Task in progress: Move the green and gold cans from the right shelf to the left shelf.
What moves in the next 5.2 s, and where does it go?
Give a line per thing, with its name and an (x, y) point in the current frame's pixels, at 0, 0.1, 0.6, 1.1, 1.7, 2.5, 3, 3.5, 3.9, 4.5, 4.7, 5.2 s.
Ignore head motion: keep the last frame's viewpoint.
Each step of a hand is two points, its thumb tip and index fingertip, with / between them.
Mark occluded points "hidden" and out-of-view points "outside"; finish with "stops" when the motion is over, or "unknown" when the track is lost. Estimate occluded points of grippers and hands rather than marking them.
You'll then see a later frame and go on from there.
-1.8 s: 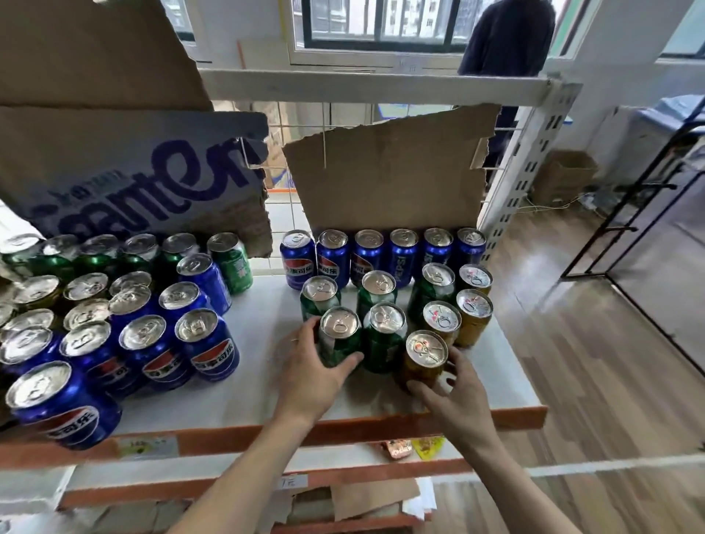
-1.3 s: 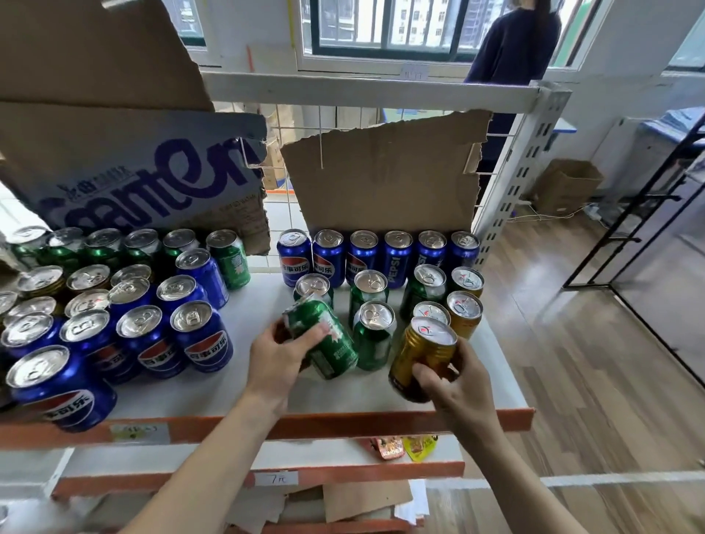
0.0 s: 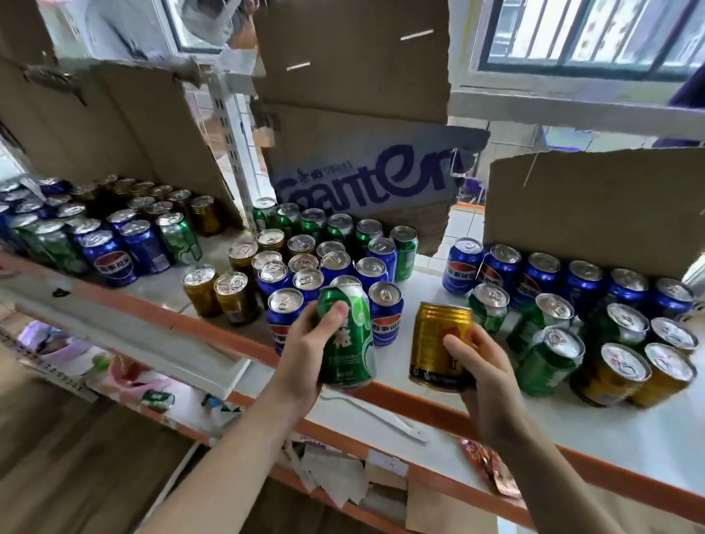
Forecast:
green Sprite can: (346, 335) (334, 315) (311, 238) (338, 203) (356, 220) (361, 250) (360, 251) (360, 251) (360, 251) (360, 251) hidden hidden
gold Red Bull can: (442, 346) (427, 327) (383, 281) (407, 240) (412, 244) (422, 254) (392, 231) (245, 216) (162, 216) (205, 213) (213, 217) (215, 224)
left hand: (349, 306)/(349, 303) (338, 286)/(342, 285) (314, 221)/(315, 208) (349, 199)/(340, 174) (363, 225)/(360, 196) (367, 257)/(369, 233) (320, 241)/(317, 230) (196, 224)/(199, 216) (83, 223)/(95, 217) (108, 210)/(117, 198) (115, 206)/(123, 194) (120, 209)/(127, 197)
right hand: (436, 341)/(435, 322) (422, 326)/(423, 306) (374, 279)/(386, 261) (396, 241)/(417, 218) (398, 246)/(423, 224) (410, 250)/(436, 237) (380, 232)/(405, 211) (225, 223)/(253, 193) (128, 217)/(177, 192) (183, 221)/(212, 195) (193, 224)/(217, 203) (199, 231)/(218, 210)

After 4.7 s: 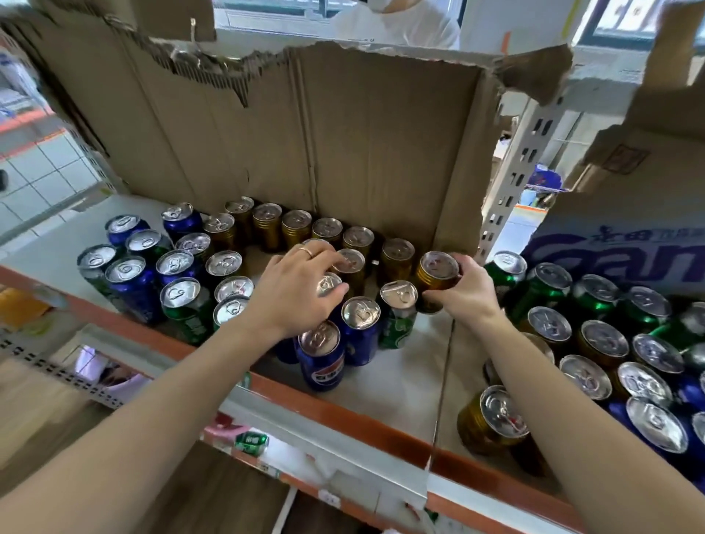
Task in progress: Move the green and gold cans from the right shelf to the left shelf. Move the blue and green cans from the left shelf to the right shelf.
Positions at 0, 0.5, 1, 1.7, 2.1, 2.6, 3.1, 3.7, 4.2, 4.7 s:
blue Pepsi can: (127, 232) (127, 232) (127, 232) (127, 232) (127, 232) (127, 232) (117, 229) (65, 191) (52, 179) (76, 188)
green Sprite can: (188, 310) (188, 310) (188, 310) (188, 310) (188, 310) (188, 310) (188, 310) (188, 310) (186, 310) (179, 278)
left hand: (345, 284)/(343, 259) (343, 284)/(341, 261) (293, 264)/(297, 255) (133, 214)/(131, 210) (112, 219)/(118, 209) (128, 246)/(139, 209) (123, 237)/(136, 218) (53, 153)/(89, 175) (31, 136)/(85, 160) (62, 137)/(115, 172)
right hand: (421, 295)/(443, 259) (414, 300)/(428, 264) (365, 240)/(358, 203) (185, 214)/(185, 185) (148, 217)/(155, 192) (166, 226)/(179, 206) (175, 240)/(188, 224) (218, 238)/(224, 230) (134, 323)/(190, 272) (139, 285)/(167, 247)

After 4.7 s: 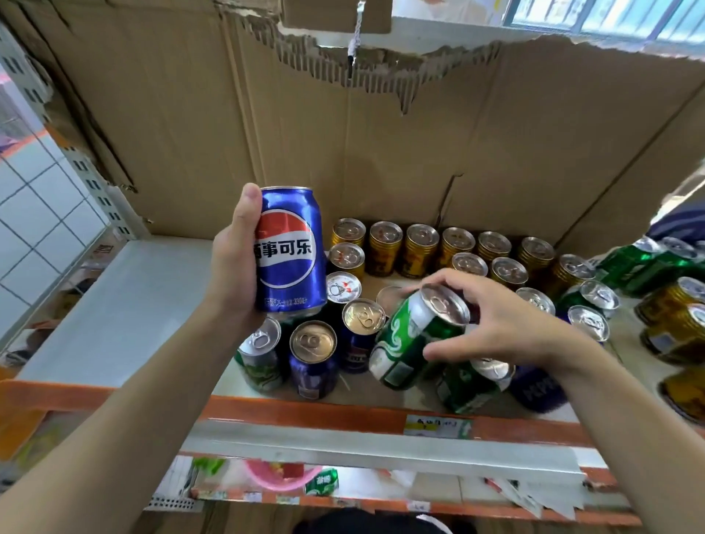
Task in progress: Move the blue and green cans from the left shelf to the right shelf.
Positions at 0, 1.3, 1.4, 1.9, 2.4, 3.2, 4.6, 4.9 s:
blue Pepsi can: (287, 250) outside outside outside outside (702, 270) outside outside
green Sprite can: (419, 336) outside outside outside outside (671, 282) outside outside
left hand: (262, 180)/(304, 217) outside outside outside outside outside/(689, 234) outside outside
right hand: (425, 361)/(411, 302) outside outside outside outside (659, 271)/(665, 256) outside outside

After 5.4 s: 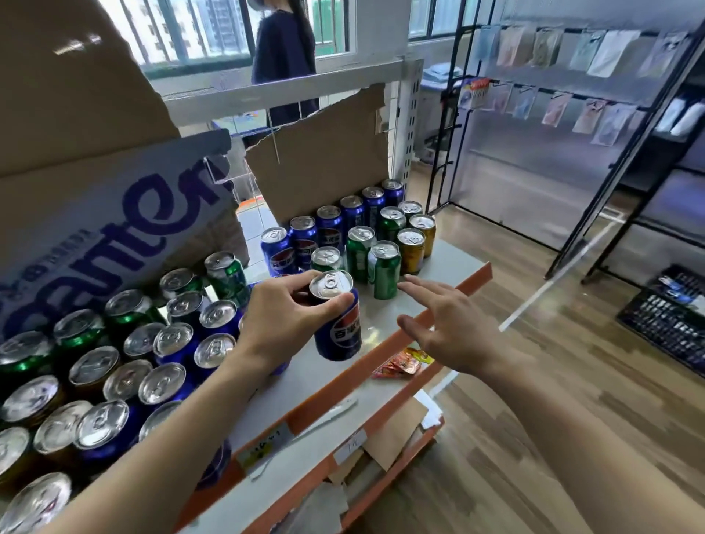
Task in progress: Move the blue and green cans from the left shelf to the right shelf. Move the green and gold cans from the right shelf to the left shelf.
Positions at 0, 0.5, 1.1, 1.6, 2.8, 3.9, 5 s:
blue Pepsi can: (336, 316) (356, 291) (357, 298) (355, 299) (356, 305) stops
green Sprite can: (391, 222) (391, 222) (391, 222) (391, 222) (391, 222) (401, 175) (266, 530)
gold Red Bull can: (410, 211) (410, 211) (410, 211) (410, 211) (410, 211) (422, 175) (293, 381)
left hand: (348, 297)/(341, 286) (369, 270)/(360, 259) (384, 279)/(361, 268) (388, 287)/(355, 267) (417, 221)/(391, 207) (407, 154)/(378, 162) (202, 503)/(213, 493)
right hand: (396, 316)/(397, 274) (395, 263)/(392, 233) (412, 257)/(395, 236) (425, 257)/(407, 233) (443, 228)/(431, 201) (442, 161)/(428, 151) (285, 351)/(274, 374)

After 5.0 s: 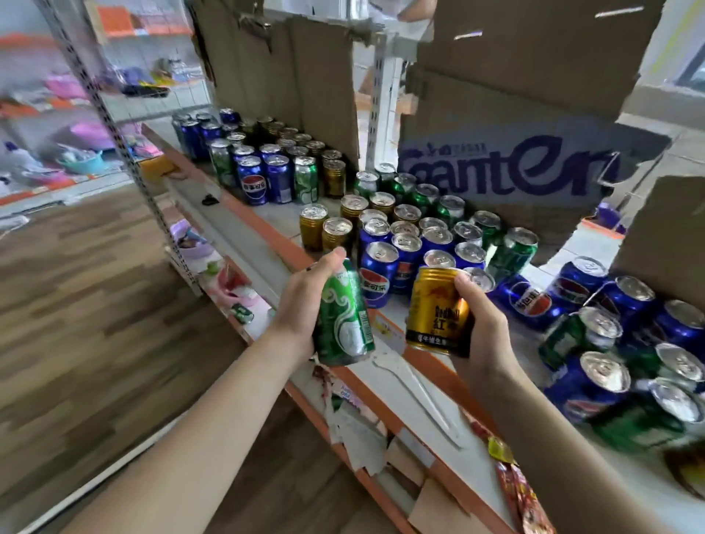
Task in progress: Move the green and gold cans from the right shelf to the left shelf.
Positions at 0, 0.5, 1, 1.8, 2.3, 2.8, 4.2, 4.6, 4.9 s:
green Sprite can: (343, 314) (277, 290) (268, 261) (228, 219) (235, 215) (241, 220) (233, 102) (247, 105) (242, 102)
gold Red Bull can: (438, 310) (357, 280) (337, 241) (336, 243) (341, 245) (336, 240) hidden hidden hidden
left hand: (349, 255)/(356, 279) (281, 236)/(290, 253) (275, 204)/(280, 234) (241, 179)/(251, 198) (249, 178)/(253, 196) (253, 181)/(258, 201) (238, 82)/(236, 84) (249, 87)/(250, 86) (249, 87)/(245, 81)
right hand: (453, 275)/(433, 279) (356, 244)/(347, 252) (331, 214)/(336, 215) (321, 243)/(352, 232) (332, 243)/(362, 238) (329, 241)/(356, 239) (274, 139)/(293, 122) (271, 134)/(291, 123) (266, 131)/(287, 123)

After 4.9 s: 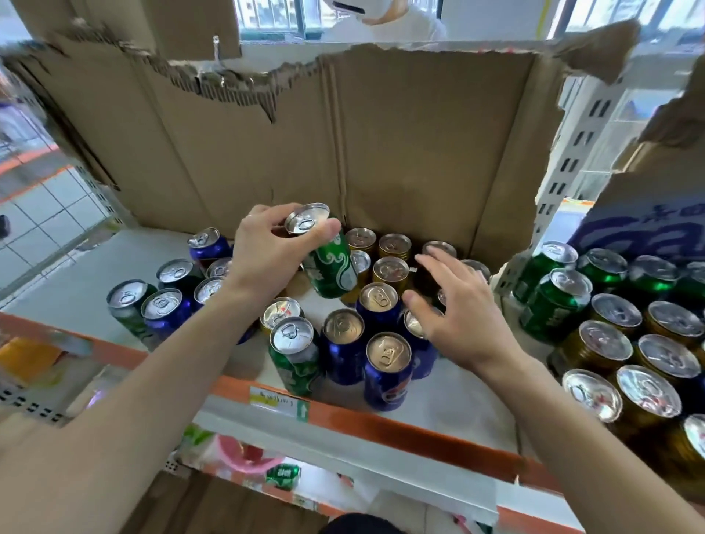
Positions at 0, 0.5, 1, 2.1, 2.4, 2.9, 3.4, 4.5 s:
green Sprite can: (322, 251) (503, 278) (544, 327) (529, 347) stops
gold Red Bull can: (572, 411) (572, 411) (572, 411) (572, 411) (578, 394) (480, 319) (277, 255) (298, 251)
gold Red Bull can: (625, 409) (625, 409) (625, 409) (625, 409) (624, 397) (574, 321) (375, 270) (326, 286)
left hand: (340, 220)/(318, 208) (542, 256)/(513, 236) (584, 322)/(550, 282) (599, 444)/(569, 367) (613, 437)/(578, 363) (519, 312)/(457, 260) (289, 242)/(272, 209) (304, 258)/(306, 234)
right hand: (404, 290)/(416, 251) (599, 327)/(615, 281) (648, 367)/(659, 320) (622, 412)/(665, 370) (623, 417)/(663, 383) (588, 328)/(585, 266) (352, 273)/(378, 225) (297, 288)/(325, 255)

